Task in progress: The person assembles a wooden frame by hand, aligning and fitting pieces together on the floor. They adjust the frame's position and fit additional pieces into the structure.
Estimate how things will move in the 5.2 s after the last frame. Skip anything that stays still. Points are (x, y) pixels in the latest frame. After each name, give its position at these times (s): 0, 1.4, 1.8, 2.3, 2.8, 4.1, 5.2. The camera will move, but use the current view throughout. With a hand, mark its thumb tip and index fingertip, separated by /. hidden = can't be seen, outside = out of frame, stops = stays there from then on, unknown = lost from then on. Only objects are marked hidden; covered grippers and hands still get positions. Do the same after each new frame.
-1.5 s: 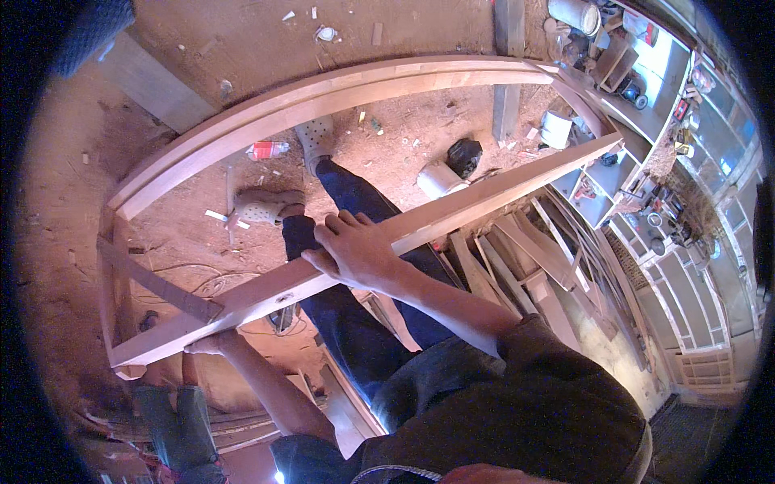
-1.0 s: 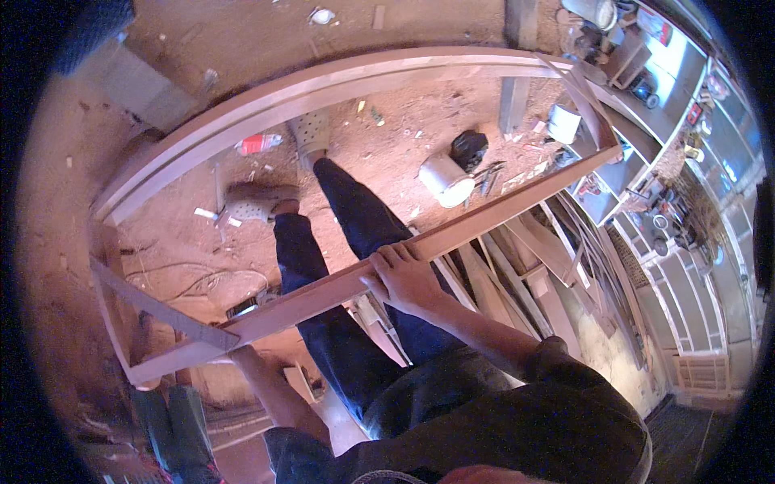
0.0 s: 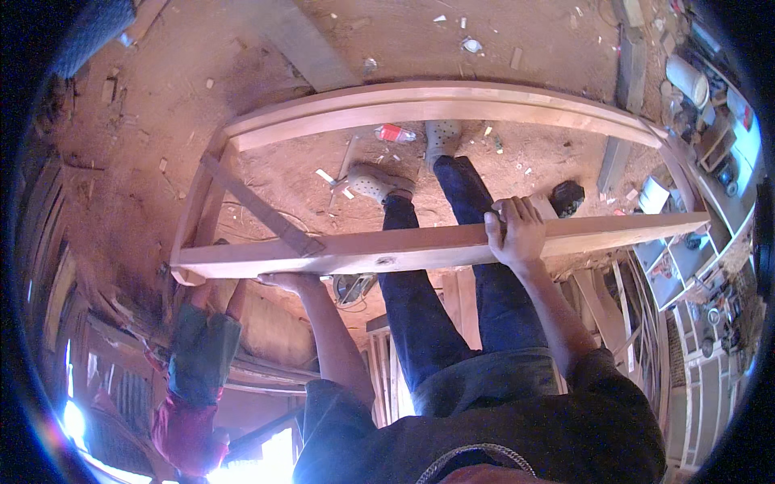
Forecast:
large wooden door frame with corner braces: (442, 246) (477, 198) (484, 197) (479, 200) (502, 209) outside outside
left hand: (257, 277)/(267, 247) (230, 234)/(254, 224) (225, 225)/(248, 219) (222, 233)/(247, 226) (280, 270)/(300, 249) outside outside
right hand: (488, 213)/(500, 207) (492, 147)/(507, 141) (475, 152)/(499, 148) (479, 150)/(504, 143) (486, 143)/(508, 139) (525, 237)/(527, 232) (500, 170)/(498, 167)

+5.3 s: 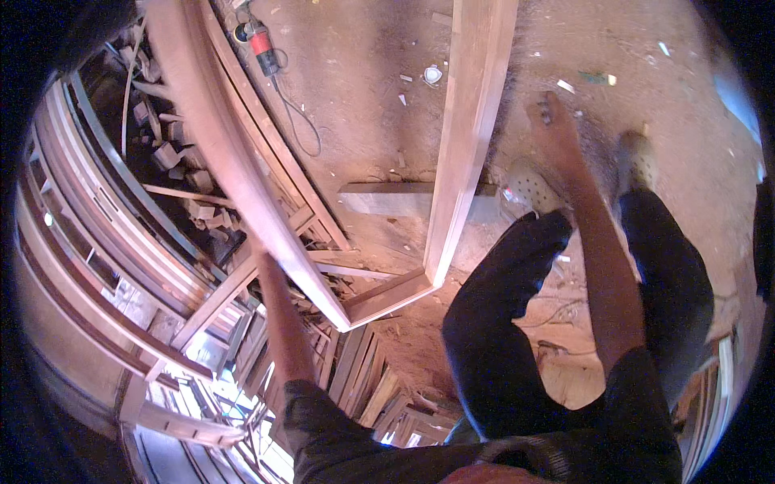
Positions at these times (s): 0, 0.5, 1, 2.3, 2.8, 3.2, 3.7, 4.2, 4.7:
large wooden door frame with corner braces: (216, 127) (188, 155) (218, 180) (125, 102) (156, 89) (455, 5) (234, 168) (245, 164) (236, 135)
left hand: (247, 217)/(265, 206) (233, 255)/(246, 250) (222, 263)/(237, 260) (242, 259)/(254, 254) (243, 236)/(252, 230) unknown
right hand: (523, 110)/(538, 98) (478, 109)/(503, 77) (478, 113)/(489, 93) (469, 128)/(484, 90) (467, 106)/(475, 76) (459, 103)/(467, 91) (520, 52)/(504, 64) (496, 57)/(468, 64) unknown

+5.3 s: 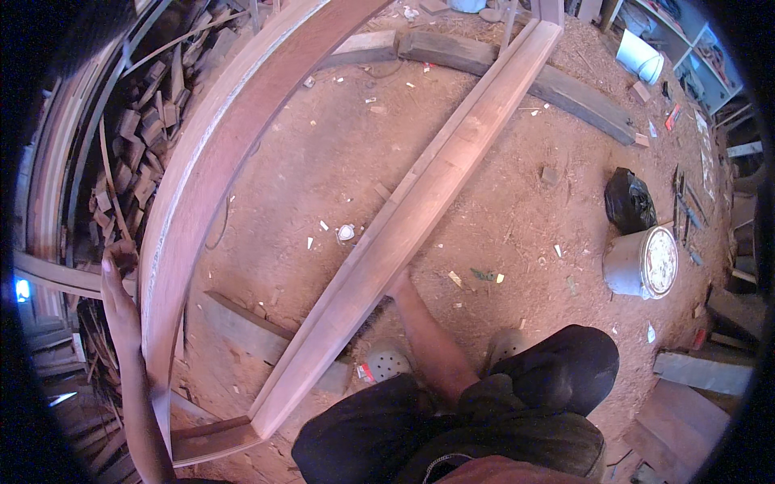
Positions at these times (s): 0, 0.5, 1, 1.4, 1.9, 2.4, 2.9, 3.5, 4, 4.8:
large wooden door frame with corner braces: (218, 124) (213, 111) (227, 90) (233, 104) (243, 104) (213, 171) (212, 179) (220, 186) (245, 164) (267, 158)
left hand: (106, 262)/(129, 249) (164, 269)/(147, 220) (166, 218)/(155, 201) (182, 204)/(173, 187) (200, 198)/(183, 183) (212, 188)/(194, 182) (214, 209)/(199, 200) (223, 216)/(207, 208) (235, 216)/(216, 211) (237, 240)/(224, 237)

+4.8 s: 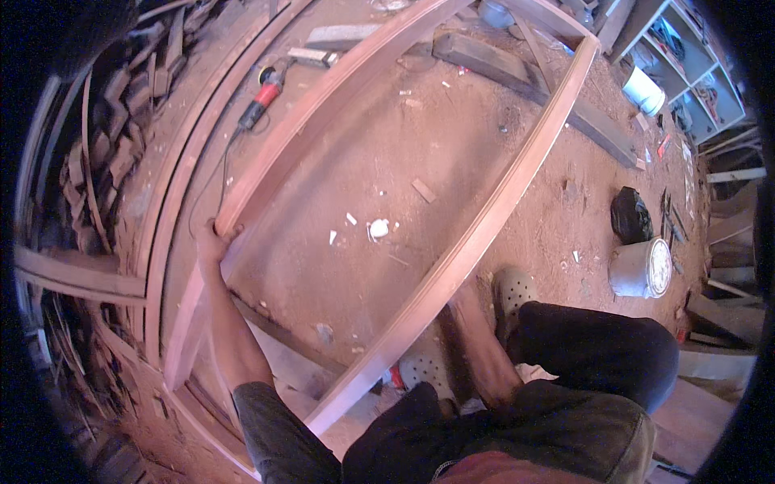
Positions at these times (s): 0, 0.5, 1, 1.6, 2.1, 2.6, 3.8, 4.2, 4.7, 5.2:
large wooden door frame with corner braces: (297, 133) (286, 158) (276, 185) (254, 214) (271, 217) (286, 209) (304, 153) (288, 180) (306, 159) (293, 186)
left hand: (241, 228)/(223, 223) (227, 248)/(207, 245) (310, 336)/(285, 311) (342, 431)/(352, 390) (329, 443)/(319, 415) outside/(268, 467) (75, 328)/(72, 316) (70, 272)/(71, 268) (76, 258)/(76, 247) (66, 274)/(63, 255)
right hand: (468, 230)/(438, 223) (464, 232)/(435, 225) (457, 230)/(430, 227) (462, 210)/(436, 211) (490, 212)/(460, 208) (489, 162)/(451, 147) (254, 186)/(264, 183) (296, 291)/(299, 291) (342, 234)/(343, 242) (323, 260)/(323, 263)

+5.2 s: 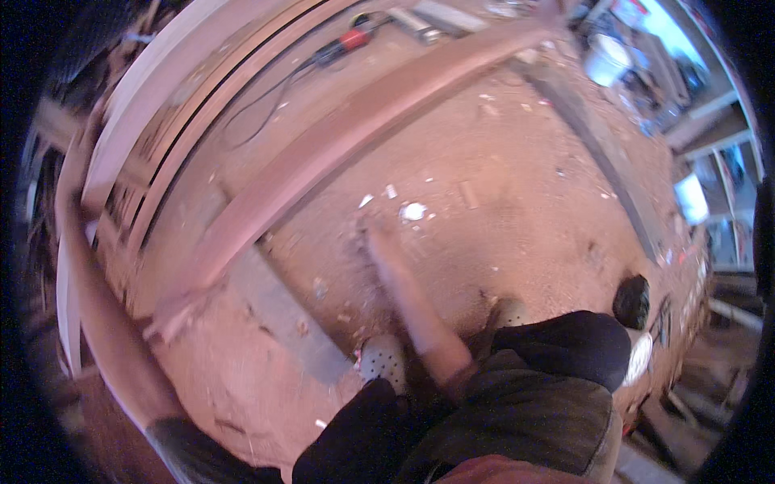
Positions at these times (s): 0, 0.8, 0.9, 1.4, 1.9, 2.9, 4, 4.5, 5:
large wooden door frame with corner braces: (345, 133) (305, 171) (307, 167) (299, 170) (254, 211) stops
small piece of sandpaper: hidden hidden hidden hidden hidden (368, 440) (235, 401) (158, 261) (186, 261)
left hand: (81, 125)/(87, 104) (123, 75)/(124, 84) (122, 73)/(121, 87) (123, 73)/(118, 75) (137, 258)/(110, 270) (379, 438)/(361, 448) (249, 392)/(224, 388) (286, 319)/(264, 323) (291, 321)/(276, 323)
right hand: (349, 217)/(345, 219) (378, 207)/(369, 212) (376, 209)/(368, 214) (384, 202)/(377, 209) (373, 188)/(365, 193) (324, 242)/(326, 245) (231, 399)/(217, 383) (160, 269)/(167, 255) (187, 266)/(186, 258)

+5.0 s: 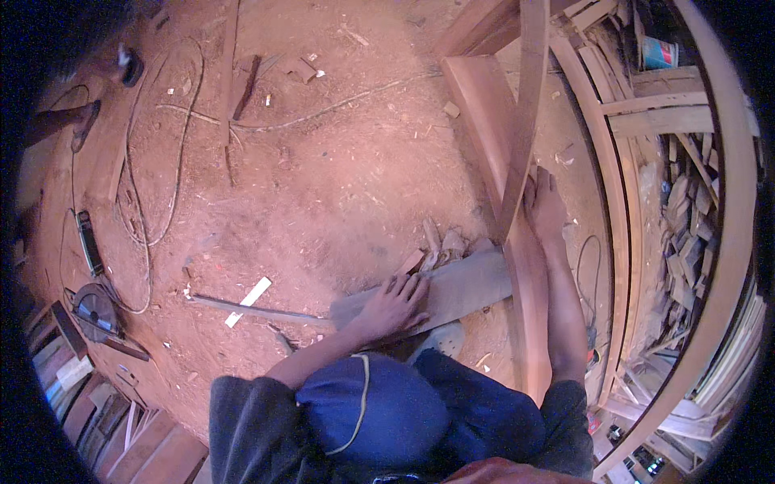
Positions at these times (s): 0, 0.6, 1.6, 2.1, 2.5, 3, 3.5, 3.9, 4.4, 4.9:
right hand: (529, 178)/(534, 170) (493, 108)/(492, 94) (497, 92)/(497, 85) (501, 93)/(502, 79) (507, 96)/(509, 80) (498, 100)/(501, 90) (509, 99)/(514, 88) (509, 83)/(512, 75) (493, 89)/(498, 81) (499, 88)/(505, 77)

